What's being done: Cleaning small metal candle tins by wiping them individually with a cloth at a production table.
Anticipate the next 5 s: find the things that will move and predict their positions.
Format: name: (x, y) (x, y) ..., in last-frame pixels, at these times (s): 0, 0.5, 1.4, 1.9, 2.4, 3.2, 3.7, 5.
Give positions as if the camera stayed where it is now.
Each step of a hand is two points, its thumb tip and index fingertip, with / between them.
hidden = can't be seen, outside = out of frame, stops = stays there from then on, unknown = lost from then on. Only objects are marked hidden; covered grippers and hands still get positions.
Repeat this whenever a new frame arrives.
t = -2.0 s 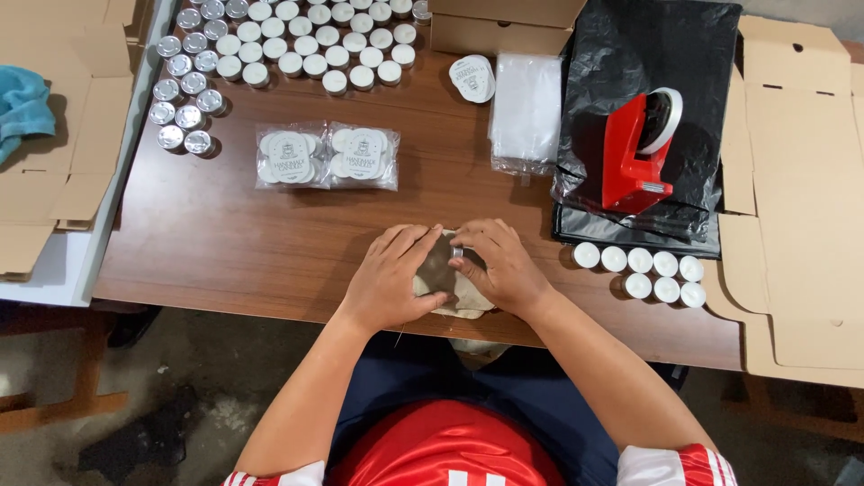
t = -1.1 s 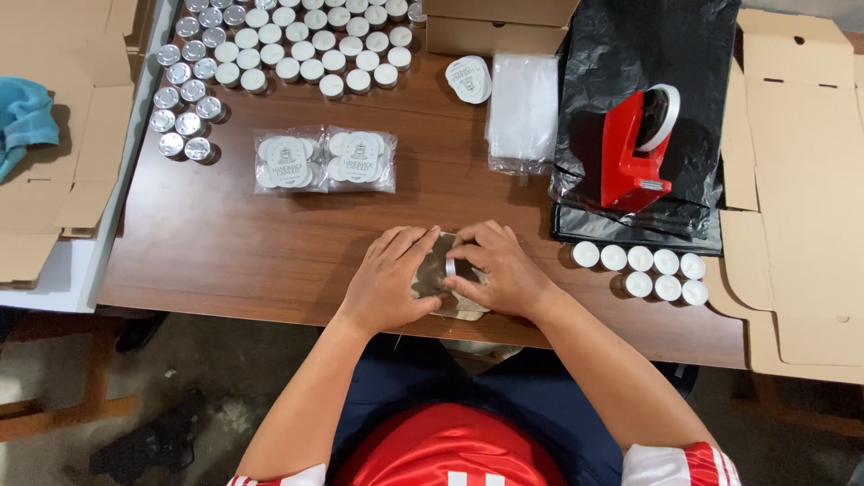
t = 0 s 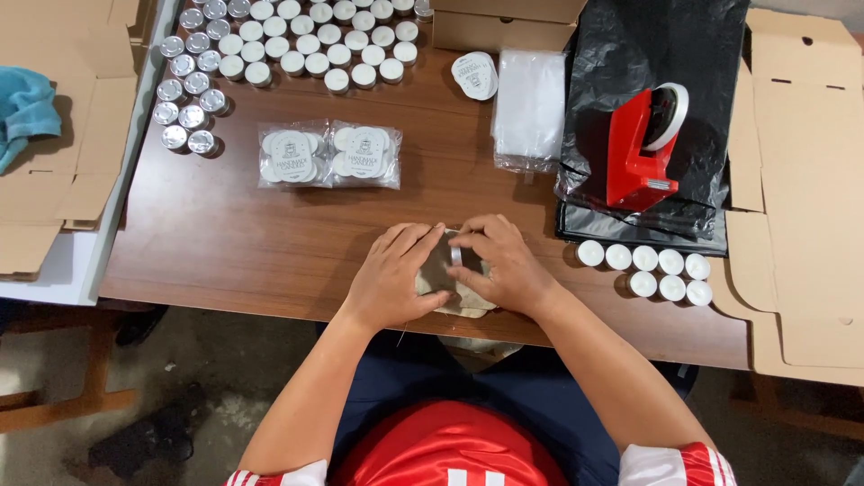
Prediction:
white tealight candle in metal tin: (456, 255) (458, 253) (456, 271) (454, 262) (457, 261) (458, 264) (459, 270) (523, 250)
right hand: (447, 271)/(453, 246) (450, 267)/(453, 243) (449, 278)/(456, 260) (449, 276)/(453, 254) (453, 273)/(448, 253) (450, 273)/(454, 254) (456, 281)/(451, 266) (540, 266)/(521, 226)

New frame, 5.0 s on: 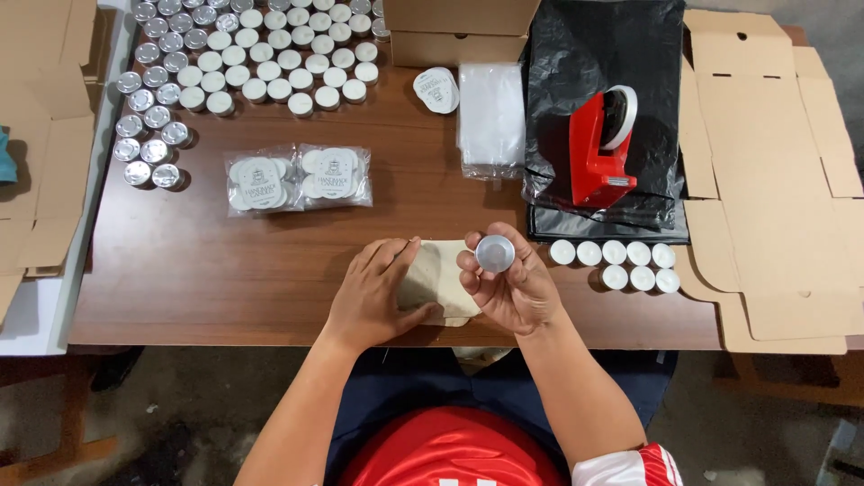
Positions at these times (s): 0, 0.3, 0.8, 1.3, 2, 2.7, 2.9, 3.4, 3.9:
white tealight candle in metal tin: (494, 252) (482, 273) (584, 279) stops
white tealight candle in metal tin: (220, 103) (220, 103) (220, 103) (220, 103) (220, 103) (235, 116) (241, 98) (428, 271) (427, 270)
left hand: (432, 309)/(419, 243) (431, 310)/(419, 244) (435, 310)/(419, 246) (435, 308)/(422, 246) (247, 140)/(249, 131) (241, 127)/(227, 120) (246, 113)/(239, 103) (422, 291)/(430, 255) (426, 298)/(416, 244)
right hand: (512, 267)/(491, 230) (489, 289)/(493, 246) (580, 289)/(584, 281) (527, 296)/(533, 280) (446, 296)/(442, 269) (452, 295)/(449, 267) (453, 295)/(451, 268) (454, 295)/(453, 267) (427, 287)/(420, 263)

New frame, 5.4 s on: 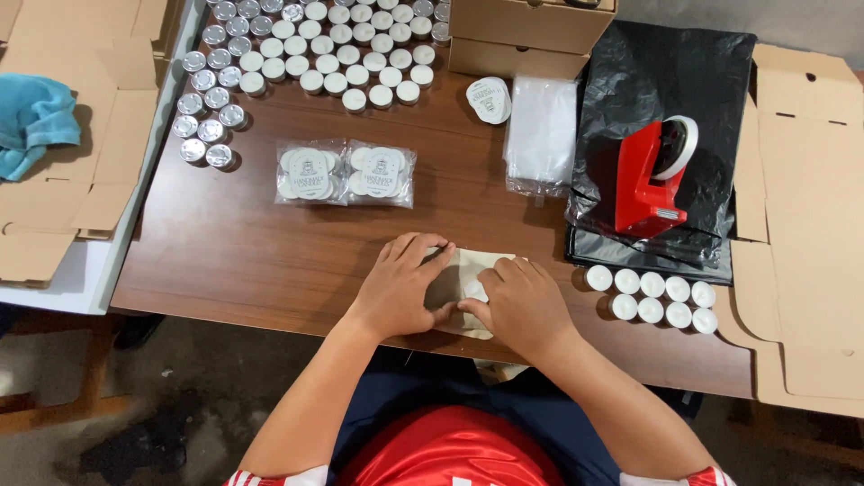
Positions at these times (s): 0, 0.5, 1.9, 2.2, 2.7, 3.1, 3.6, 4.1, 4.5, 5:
white tealight candle in metal tin: (475, 290) (467, 290) (468, 277) (470, 276) (470, 277) (468, 283) (467, 293) (462, 294) (464, 277) (467, 283)
right hand: (463, 302)/(484, 279) (458, 305)/(462, 276) (465, 284)/(467, 264) (461, 291)/(469, 264) (463, 288)/(467, 263) (465, 291)/(466, 274) (460, 301)/(465, 282) (455, 305)/(463, 279) (458, 289)/(462, 263) (462, 285)/(459, 268)

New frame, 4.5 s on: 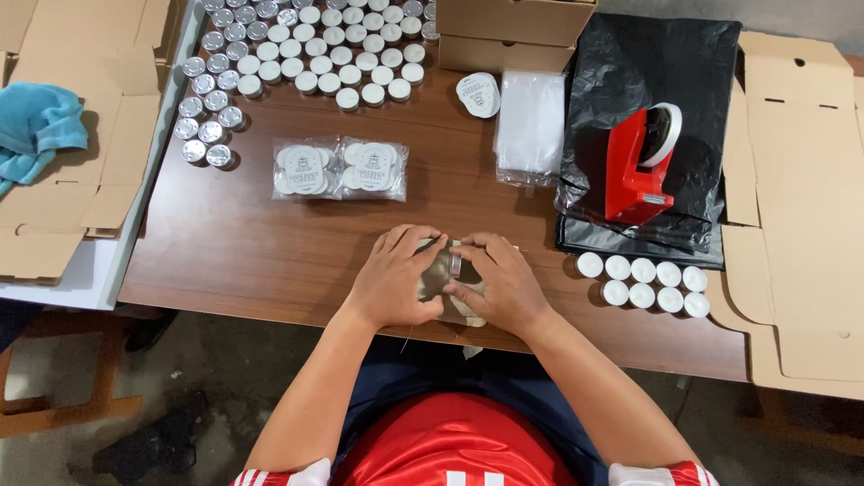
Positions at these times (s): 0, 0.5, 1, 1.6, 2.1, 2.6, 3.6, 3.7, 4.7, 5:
white tealight candle in metal tin: (455, 266) (458, 272) (458, 271) (455, 269) (454, 280) (455, 271) (447, 268) (446, 277) (596, 292) (594, 293)
right hand: (450, 279)/(454, 253) (453, 274)/(451, 259) (452, 281)/(453, 265) (453, 278)/(452, 262) (447, 290)/(453, 270) (448, 281)/(455, 262) (447, 283)/(447, 256) (447, 291)/(444, 265) (590, 302)/(602, 297) (564, 299)/(576, 285)

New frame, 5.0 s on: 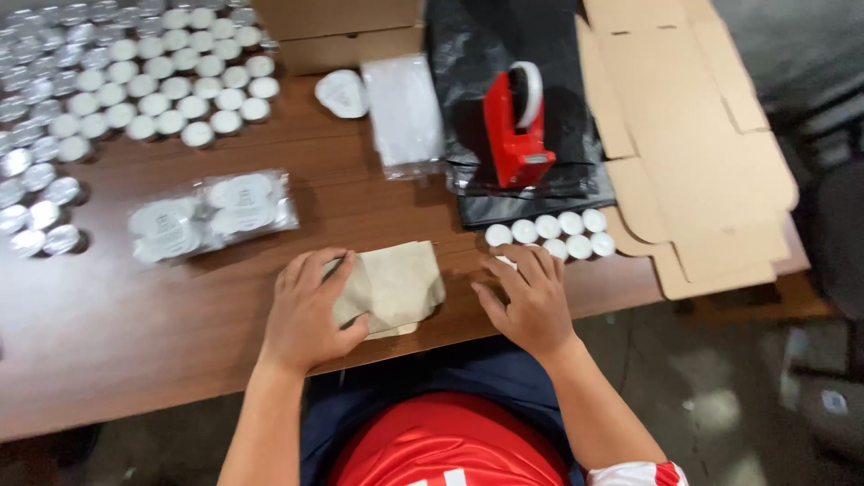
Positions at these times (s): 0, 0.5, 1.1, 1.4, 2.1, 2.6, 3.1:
white tealight candle in metal tin: (197, 135) (197, 135) (202, 136) (213, 149) (359, 291) (362, 286) (369, 284)
left hand: (367, 320)/(353, 260) (354, 308)/(342, 261) (204, 153)/(200, 148) (215, 157)/(210, 152) (366, 309)/(362, 270) (371, 322)/(331, 247) (370, 327)/(333, 246)
right hand: (476, 281)/(483, 265) (389, 307)/(385, 278) (390, 310)/(387, 279) (391, 310)/(385, 280) (392, 306)/(388, 274) (370, 297)/(357, 282) (372, 301)/(360, 275)

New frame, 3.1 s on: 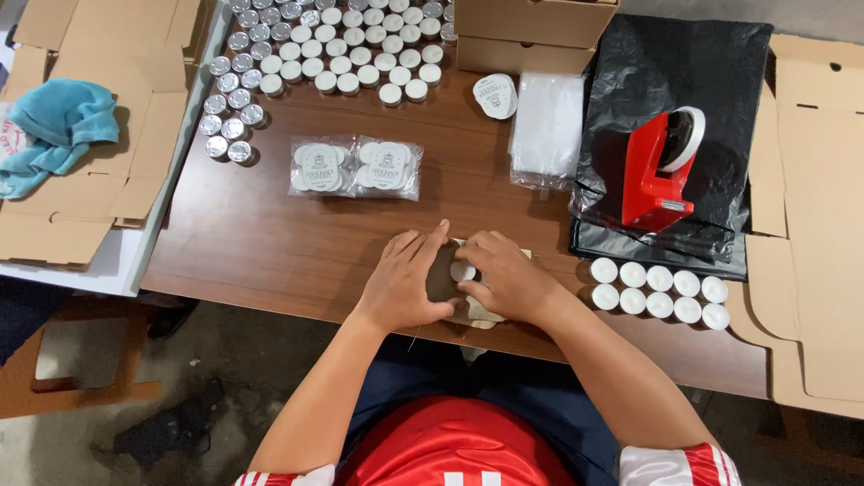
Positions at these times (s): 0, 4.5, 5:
left hand: (453, 309)/(446, 225) (452, 285)/(460, 259) (453, 287)/(460, 260)

